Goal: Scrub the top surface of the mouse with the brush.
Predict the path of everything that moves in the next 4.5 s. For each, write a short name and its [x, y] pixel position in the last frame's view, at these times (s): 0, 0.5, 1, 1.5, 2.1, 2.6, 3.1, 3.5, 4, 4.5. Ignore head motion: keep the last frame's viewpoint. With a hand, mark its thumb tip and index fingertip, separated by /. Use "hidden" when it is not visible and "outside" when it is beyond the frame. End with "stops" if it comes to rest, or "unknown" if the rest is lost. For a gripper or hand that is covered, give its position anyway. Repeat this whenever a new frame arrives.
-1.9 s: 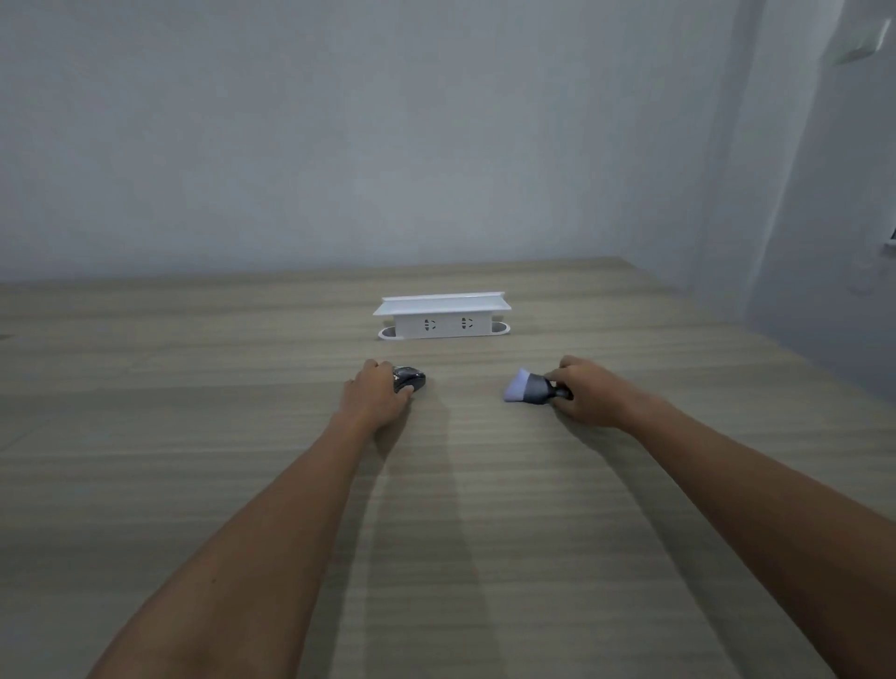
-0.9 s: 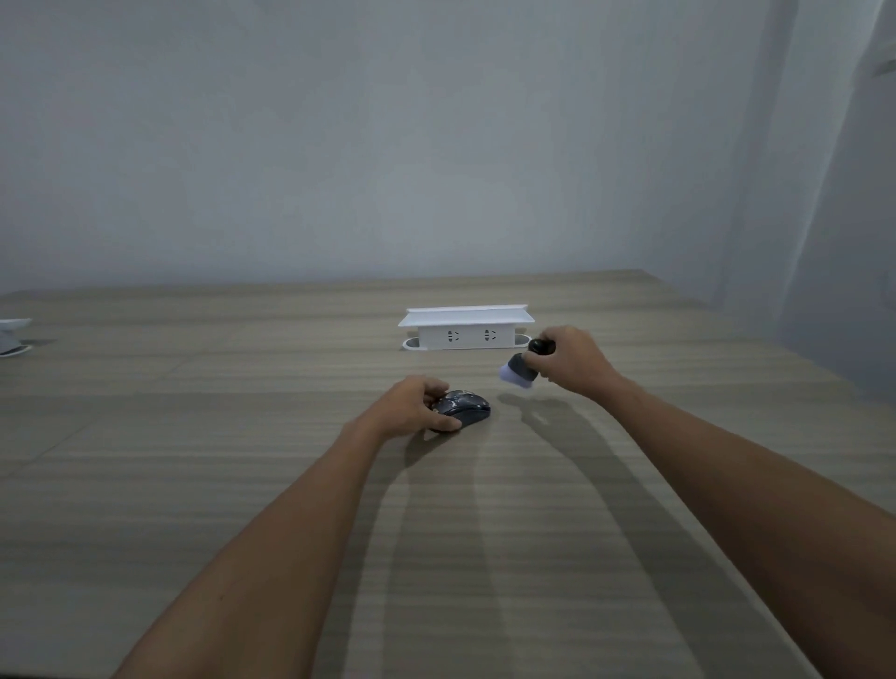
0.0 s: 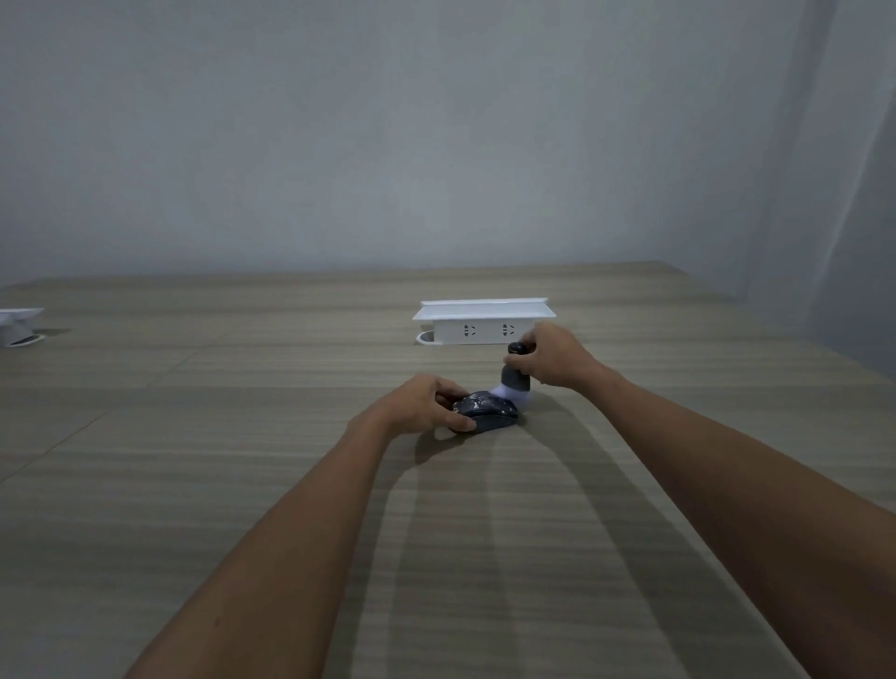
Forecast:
dark-handled brush with pale bristles: [515, 374] [518, 378] [498, 374] [497, 378] [494, 381] [516, 384] [530, 387] [521, 382] stops
left hand: [471, 427]/[477, 405] [472, 426]/[479, 404] [470, 426]/[476, 409] [473, 426]/[476, 409] [475, 425]/[482, 412] [476, 424]/[466, 420] stops
right hand: [512, 359]/[535, 367] [513, 367]/[532, 376] [502, 360]/[516, 375] [499, 363]/[508, 374] [501, 364]/[506, 378] [524, 369]/[531, 383] [531, 373]/[541, 387] [523, 369]/[533, 382] [525, 374]/[535, 386] [523, 378]/[540, 390]

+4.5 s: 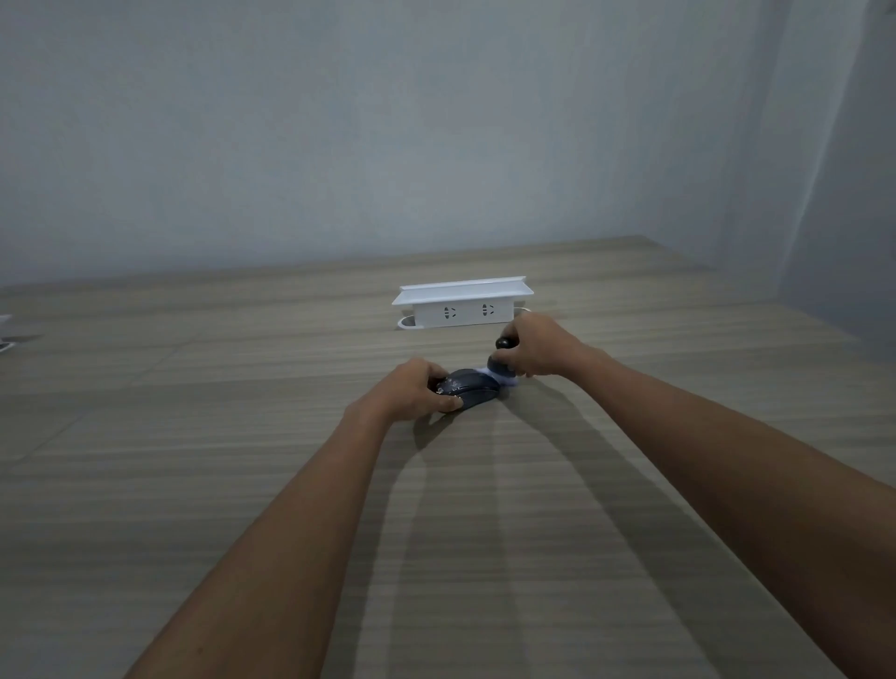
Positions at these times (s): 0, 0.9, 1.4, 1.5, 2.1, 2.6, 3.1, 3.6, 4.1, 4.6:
dark-handled brush with pale bristles: [503, 363] [496, 356] [499, 359] [492, 357] [481, 356] [493, 359] [501, 362] [503, 364] [502, 364] [491, 357]
left hand: [460, 403]/[453, 398] [460, 402]/[456, 393] [459, 402]/[456, 393] [460, 402]/[456, 394] [459, 403]/[457, 391] [460, 403]/[455, 392] [460, 403]/[455, 394] [460, 402]/[454, 396] [467, 392]/[457, 397] [444, 382]/[443, 404]
right hand: [503, 354]/[519, 365] [493, 343]/[513, 354] [494, 347]/[507, 356] [489, 345]/[502, 356] [482, 341]/[493, 356] [492, 344]/[503, 358] [498, 344]/[511, 358] [500, 347]/[511, 364] [504, 347]/[510, 360] [492, 346]/[498, 353]

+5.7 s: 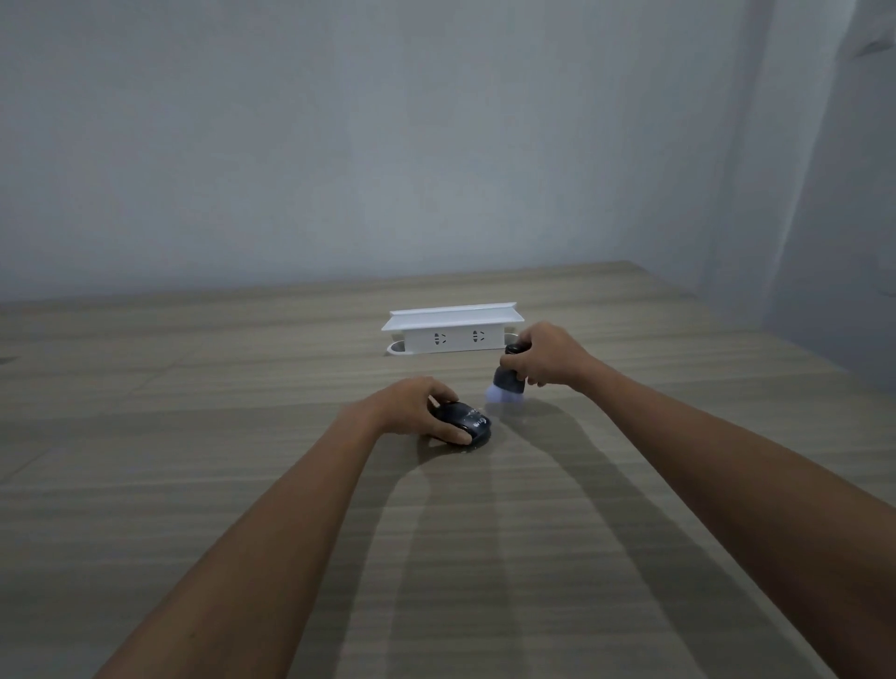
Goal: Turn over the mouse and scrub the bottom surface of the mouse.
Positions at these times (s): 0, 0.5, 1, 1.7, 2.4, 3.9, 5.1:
dark-handled brush with pale bristles: [510, 375] [481, 374] [458, 383] [491, 380] [464, 383] [472, 397] [498, 384]
left hand: [467, 440]/[462, 409] [458, 442]/[448, 425] [468, 437]/[471, 417] [475, 437]/[455, 431] [472, 437]/[454, 431] [475, 436]/[447, 440] [475, 436]/[445, 437]
right hand: [511, 363]/[517, 372] [479, 360]/[494, 372] [454, 374]/[474, 377] [476, 368]/[487, 359] [464, 367]/[475, 377] [475, 381]/[492, 391] [493, 370]/[504, 379]

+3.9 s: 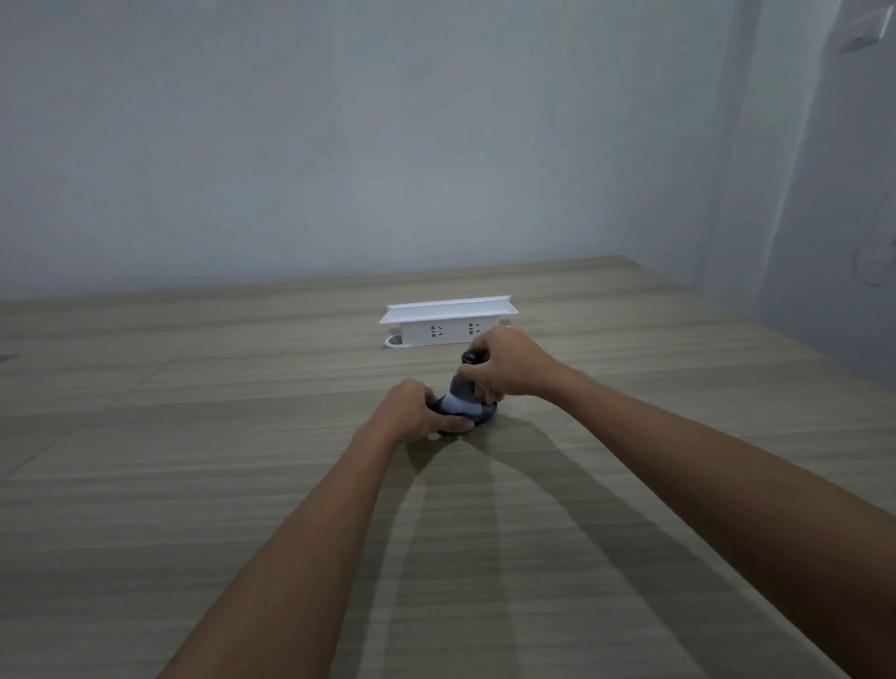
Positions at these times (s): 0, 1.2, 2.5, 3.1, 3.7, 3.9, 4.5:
black computer mouse: [465, 414] [464, 410] [463, 410] [455, 406] [449, 402] stops
dark-handled brush with pale bristles: [466, 385] [492, 372] [497, 373] [489, 382] [487, 385] [474, 394] [485, 383]
left hand: [470, 423]/[443, 427] [470, 423]/[441, 425] [461, 396]/[448, 392] [451, 396]/[452, 384] [445, 389]/[447, 378] stops
right hand: [469, 369]/[486, 379] [487, 359]/[498, 367] [504, 362]/[507, 373] [498, 376]/[502, 396] [490, 386]/[494, 404] [482, 394]/[486, 410] [484, 392]/[487, 400]

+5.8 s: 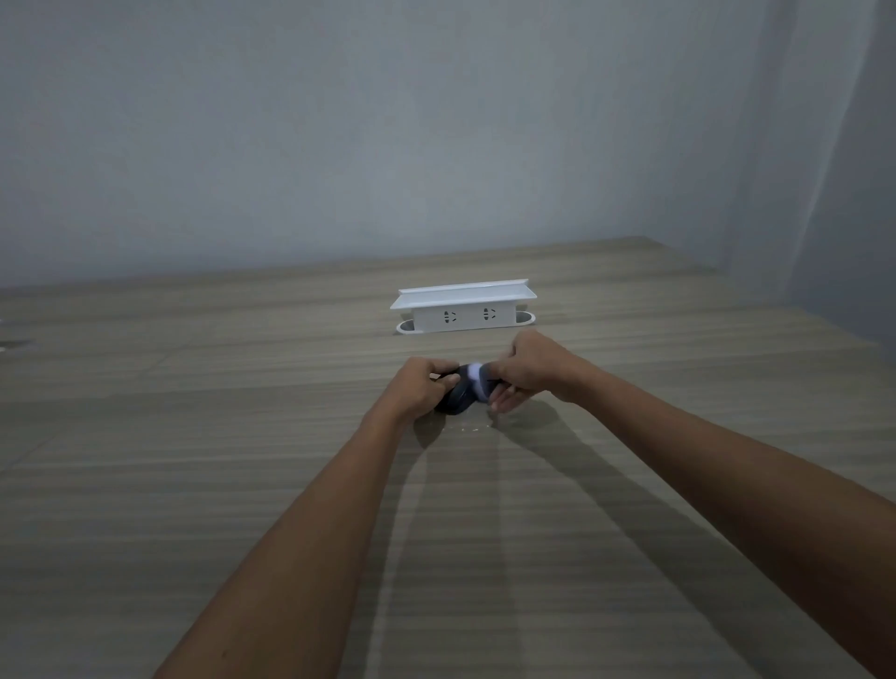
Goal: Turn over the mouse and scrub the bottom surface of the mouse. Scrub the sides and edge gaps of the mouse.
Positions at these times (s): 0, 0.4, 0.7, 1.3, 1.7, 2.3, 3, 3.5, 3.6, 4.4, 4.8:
dark-handled brush with pale bristles: [493, 378] [505, 367] [502, 377] [490, 363] [508, 363] [515, 363] [514, 380] [513, 373] stops
left hand: [454, 377]/[459, 366] [454, 376]/[460, 366] [453, 379]/[457, 369] [440, 378]/[448, 378] [429, 391]/[459, 359] [446, 401]/[462, 373] stops
right hand: [495, 382]/[497, 395] [507, 372]/[508, 385] [510, 367]/[505, 386] [497, 358]/[497, 369] [518, 352]/[519, 361] [527, 351]/[525, 362] [514, 369]/[523, 378] [510, 366]/[521, 373] stops

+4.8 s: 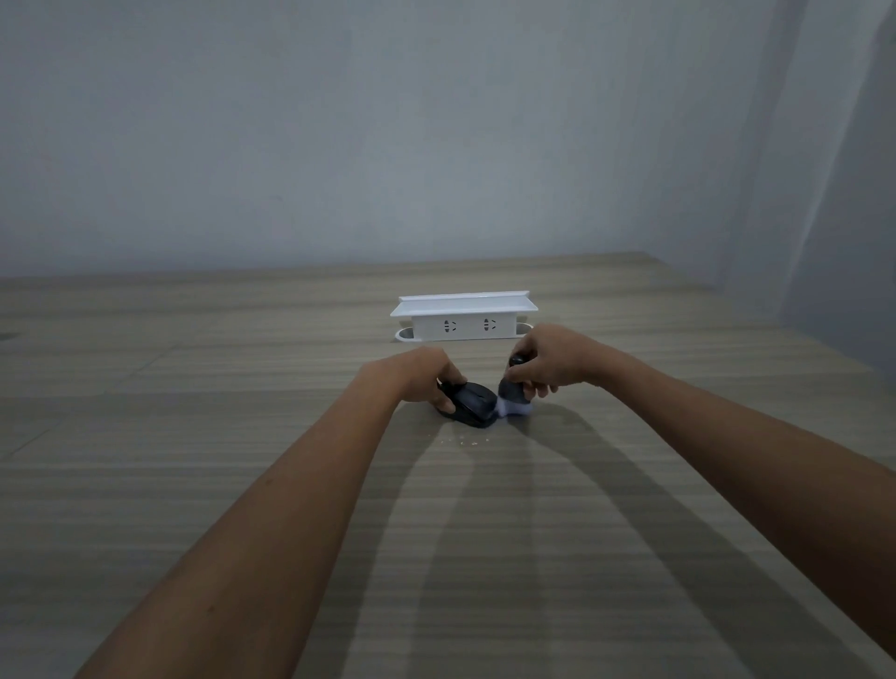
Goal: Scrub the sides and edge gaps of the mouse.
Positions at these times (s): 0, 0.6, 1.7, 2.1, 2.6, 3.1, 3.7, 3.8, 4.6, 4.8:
dark-handled brush with pale bristles: [515, 385] [508, 390] [508, 384] [498, 381] [492, 365] [499, 389] [518, 379] [505, 387] [515, 369] [499, 387]
right hand: [510, 374]/[519, 384] [503, 378]/[514, 390] [512, 364]/[512, 377] [498, 366]/[501, 377] [492, 360]/[491, 365] [500, 384]/[501, 390] [519, 364]/[526, 379] [509, 369]/[512, 384] [523, 351]/[526, 365] [512, 367]/[512, 375]

